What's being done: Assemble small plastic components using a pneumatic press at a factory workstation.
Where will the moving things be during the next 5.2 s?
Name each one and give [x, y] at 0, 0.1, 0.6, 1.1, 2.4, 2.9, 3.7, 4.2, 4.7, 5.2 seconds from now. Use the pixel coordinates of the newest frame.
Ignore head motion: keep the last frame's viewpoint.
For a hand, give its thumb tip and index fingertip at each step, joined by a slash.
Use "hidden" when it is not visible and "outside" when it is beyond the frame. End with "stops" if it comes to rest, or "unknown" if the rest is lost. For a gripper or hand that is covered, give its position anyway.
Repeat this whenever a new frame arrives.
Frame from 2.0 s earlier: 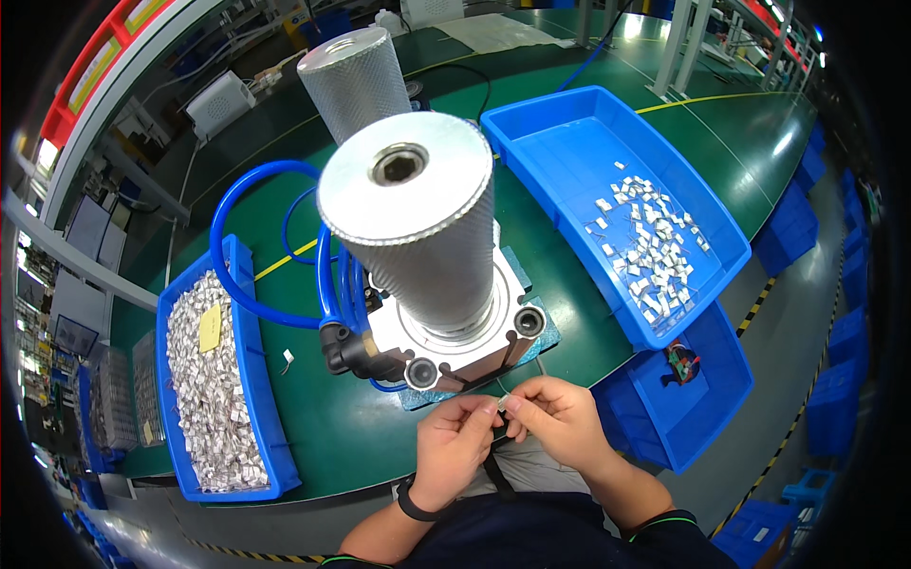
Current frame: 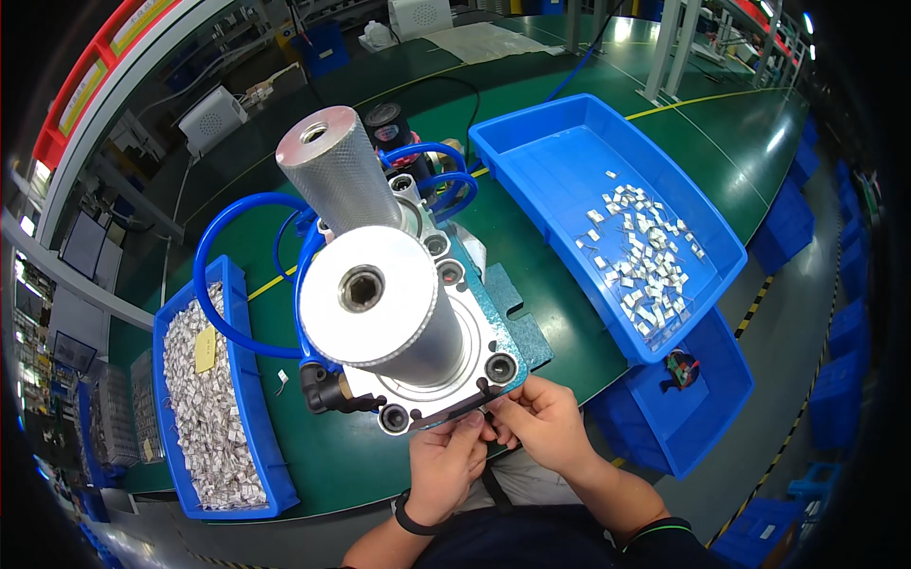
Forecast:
small white component with wire leads: hidden hidden hidden hidden [502, 433] [492, 456] [485, 412] [483, 409] [483, 410] [544, 412]
left hand: [471, 420]/[484, 410] [464, 419]/[485, 411] [458, 408]/[505, 415] [469, 414]/[502, 419] [487, 428]/[494, 428] [485, 433]/[487, 423] [480, 425]/[484, 407] [478, 426]/[482, 406] [472, 425]/[478, 406] [449, 426]/[486, 420]

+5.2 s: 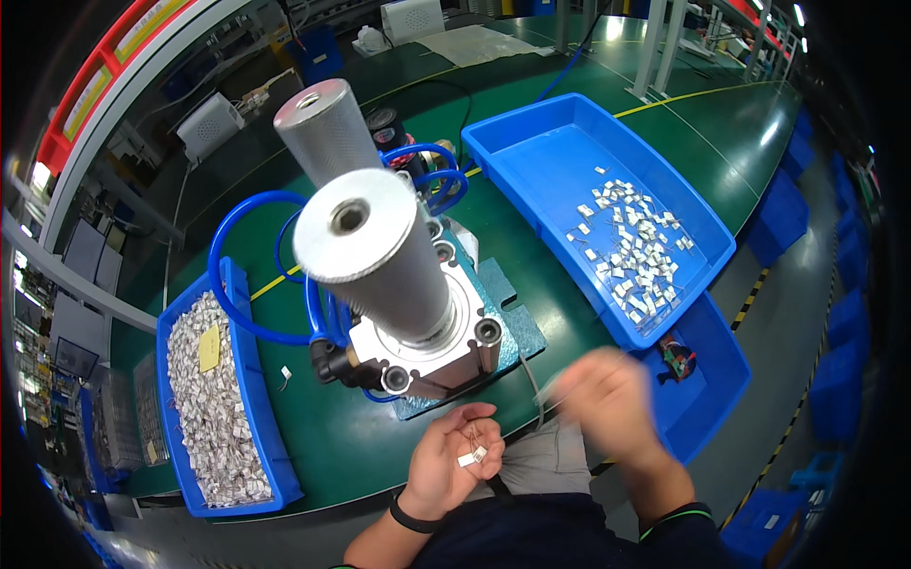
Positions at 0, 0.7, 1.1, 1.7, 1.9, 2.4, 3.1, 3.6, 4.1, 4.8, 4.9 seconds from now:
small white component with wire leads: hidden hidden hidden hidden [662, 221] [598, 371] [578, 403] hidden hidden hidden hidden
small bunch of white wired components: [471, 455] [476, 453] [489, 455] [479, 461] [481, 465] [522, 416] hidden hidden [475, 460] hidden hidden
left hand: [453, 413]/[489, 407] [455, 411]/[492, 406] [495, 424]/[509, 420] [486, 425]/[499, 426] [490, 430]/[499, 426] [554, 407]/[560, 390] [567, 393]/[569, 389] [517, 392]/[524, 390] [471, 462]/[482, 437] [464, 423]/[501, 410] [469, 423]/[510, 409]
right hand: [556, 386]/[559, 387] [498, 462]/[498, 445] [517, 435]/[530, 421] [665, 222]/[672, 229] [663, 225]/[672, 231] [609, 372]/[604, 360] [590, 407]/[602, 390] [628, 385]/[635, 368] outside/[517, 559] [501, 453]/[497, 434] [513, 449]/[509, 430]

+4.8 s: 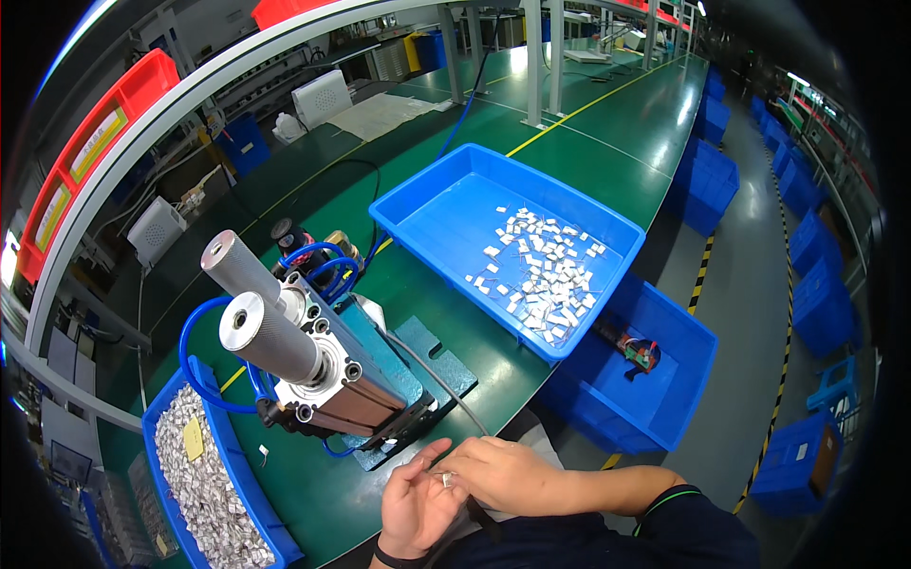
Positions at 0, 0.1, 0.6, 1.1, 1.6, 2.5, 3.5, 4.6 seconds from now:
small white component with wire leads: [447, 479] [450, 473] [463, 454] [462, 461] [452, 460] [444, 439] [436, 431] [443, 442]
left hand: [416, 464]/[447, 446] [419, 463]/[453, 444] [448, 456]/[455, 449] [442, 455]/[448, 451] [435, 451]/[442, 448] [432, 452]/[435, 438] [434, 451]/[433, 433] [433, 459]/[433, 438]
right hand: [458, 483]/[448, 467] [467, 477]/[457, 461] [465, 458]/[471, 440] [469, 450]/[470, 463] [461, 459]/[468, 462] [448, 440]/[454, 440] [440, 426]/[445, 428] [449, 442]/[452, 440]

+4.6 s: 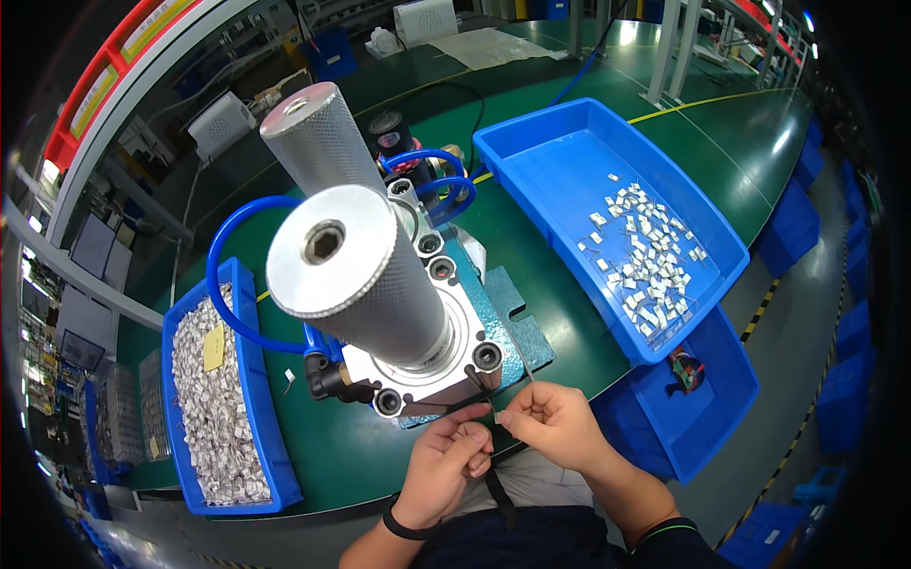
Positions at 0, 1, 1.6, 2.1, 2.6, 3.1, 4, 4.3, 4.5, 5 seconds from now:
small white component with wire leads: hidden hidden [494, 472] [494, 432] [485, 410] [483, 411] [486, 413] [491, 450] [502, 457] hidden
left hand: [480, 434]/[486, 409] [494, 441]/[497, 420] [472, 444]/[484, 447] [461, 430]/[469, 416] [466, 429]/[469, 411] [467, 430]/[467, 412] [468, 431]/[473, 414] [480, 437]/[492, 425] [480, 444]/[492, 432] [234, 457]/[206, 434]
right hand: [503, 419]/[507, 417] [501, 451]/[511, 441] [503, 470]/[501, 469] [502, 424]/[502, 429] [494, 403]/[496, 409] [492, 398]/[495, 405] [495, 403]/[497, 410] [496, 446]/[496, 447] [515, 451]/[521, 449] [465, 492]/[467, 482]

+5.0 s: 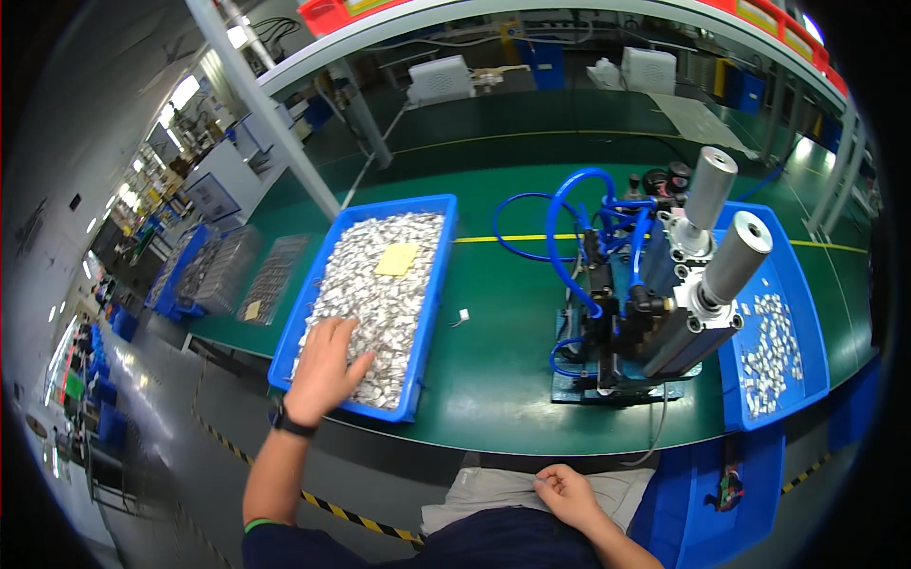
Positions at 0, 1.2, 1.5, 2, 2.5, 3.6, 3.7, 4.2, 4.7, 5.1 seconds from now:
small white component with wire leads: [464, 314] [464, 314] [464, 314] [464, 314] [470, 326] [519, 412] [519, 412] [518, 418] [553, 439] [598, 444]
handful of white wired components: hidden [344, 335] [335, 340] [338, 321] [342, 314] hidden hidden hidden [493, 431] [555, 437]
left hand: [368, 356]/[356, 323] [349, 313]/[343, 301] [343, 312]/[337, 307] [356, 321]/[353, 316] [360, 313]/[359, 312] [397, 337]/[377, 333] [396, 337]/[375, 333] [355, 298]/[358, 296] [520, 428]/[533, 425] [587, 435]/[589, 437]
right hand: [537, 485]/[541, 479] [544, 473]/[544, 467] [534, 486]/[534, 480] [473, 320]/[476, 303] [475, 331]/[484, 319] [523, 416]/[522, 406] [523, 417]/[523, 407] [523, 423]/[522, 414] [550, 448]/[557, 438] [596, 453]/[593, 452]

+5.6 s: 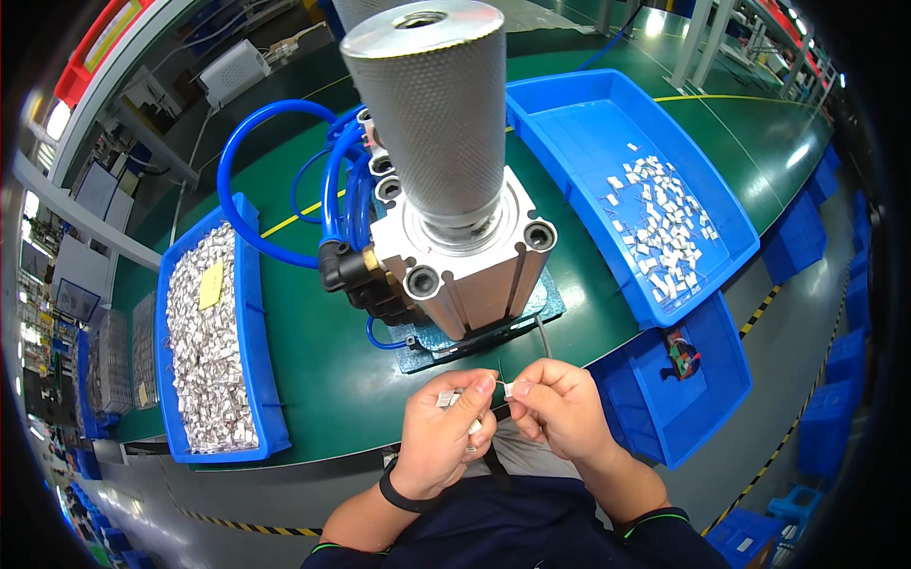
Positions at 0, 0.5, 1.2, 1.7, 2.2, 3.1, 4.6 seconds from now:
small white component with wire leads: [508, 390] [509, 360] hidden hidden hidden hidden hidden
handful of white wired components: [451, 403] [461, 383] [461, 377] [462, 376] [461, 377] [461, 378] [464, 428]
left hand: [484, 381]/[494, 380] [493, 363]/[502, 358] [491, 358]/[496, 358] [490, 357]/[496, 357] [490, 358]/[497, 357] [491, 359]/[497, 359] [496, 427]/[492, 430]
right hand: [518, 386]/[515, 397] [517, 352]/[526, 366] [510, 338]/[518, 358] [509, 337]/[519, 357] [509, 339]/[519, 359] [509, 340]/[519, 361] [520, 427]/[525, 412]

